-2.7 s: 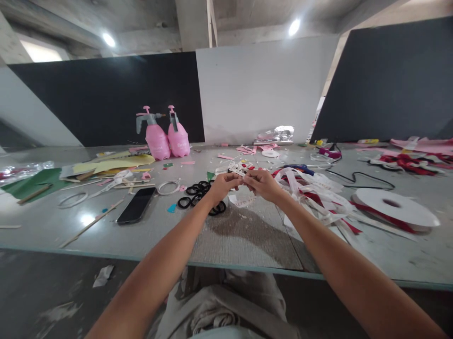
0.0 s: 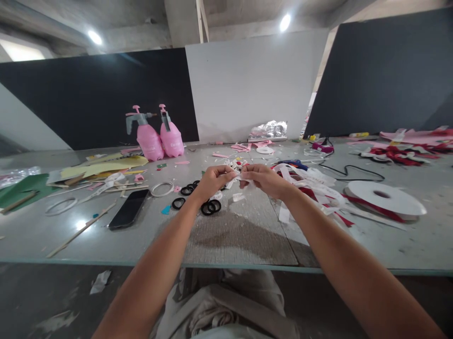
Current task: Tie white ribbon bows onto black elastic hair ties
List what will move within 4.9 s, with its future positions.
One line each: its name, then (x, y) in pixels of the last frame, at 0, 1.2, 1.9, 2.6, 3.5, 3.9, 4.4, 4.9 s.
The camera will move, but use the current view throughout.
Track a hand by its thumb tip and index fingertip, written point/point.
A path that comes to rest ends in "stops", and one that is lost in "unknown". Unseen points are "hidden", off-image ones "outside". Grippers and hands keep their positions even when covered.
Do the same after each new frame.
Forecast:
white ribbon strip: (238, 177) (237, 176) (231, 176) (235, 234) (239, 243) (231, 236) (226, 233) (228, 229)
left hand: (237, 174)/(231, 181) (234, 172)/(228, 181) (233, 174)/(232, 184) (238, 241)/(239, 247) (244, 250)/(240, 263) (240, 246)/(236, 257) (234, 242)/(232, 255) (233, 238)/(232, 248)
right hand: (240, 174)/(244, 181) (241, 179)/(246, 185) (234, 171)/(237, 178) (254, 243)/(243, 238) (245, 251)/(239, 252) (251, 249)/(236, 242) (242, 250)/(238, 249) (240, 236)/(236, 241)

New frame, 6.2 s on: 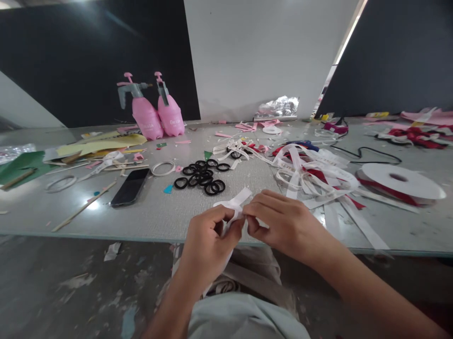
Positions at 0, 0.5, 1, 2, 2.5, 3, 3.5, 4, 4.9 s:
white ribbon strip: (236, 208) (232, 206) (252, 191) (266, 185) (255, 148) (243, 155) stops
left hand: (242, 221)/(240, 231) (242, 212)/(240, 221) (241, 210)/(246, 222) (236, 174)/(232, 160) (261, 145)/(257, 155) (247, 148)/(245, 158) (249, 152)/(249, 156) (248, 153)/(246, 157) (248, 151)/(247, 153)
right hand: (255, 214)/(247, 219) (246, 206)/(237, 213) (272, 157)/(254, 169) (282, 137)/(274, 133) (305, 110)/(301, 105) (301, 126)/(311, 111) (249, 151)/(250, 156) stops

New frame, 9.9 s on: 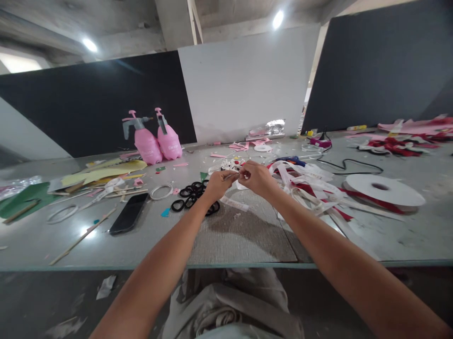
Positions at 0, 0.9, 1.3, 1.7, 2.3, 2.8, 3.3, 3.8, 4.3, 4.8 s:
left hand: (240, 176)/(240, 178) (238, 174)/(238, 178) (231, 171)/(231, 167) (237, 174)/(237, 173) (235, 175)/(236, 175) (235, 176)/(236, 176) (229, 167)/(234, 171) (237, 173)/(234, 178) (236, 177)/(237, 175) (236, 177)/(239, 176)
right hand: (243, 176)/(241, 178) (241, 165)/(241, 179) (239, 169)/(243, 173) (238, 169)/(241, 175) (237, 174)/(242, 177) (235, 177)/(244, 179) (236, 172)/(242, 176) (243, 170)/(240, 170) (241, 174)/(239, 177) (243, 174)/(240, 177)

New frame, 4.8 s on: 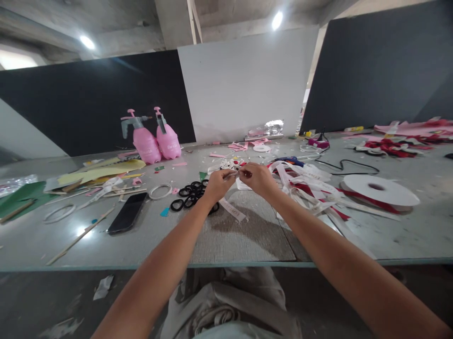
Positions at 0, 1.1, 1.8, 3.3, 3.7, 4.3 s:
right hand: (242, 174)/(240, 177) (241, 174)/(239, 176) (257, 165)/(256, 171) (239, 169)/(244, 175) (239, 165)/(243, 173) (238, 169)/(241, 175)

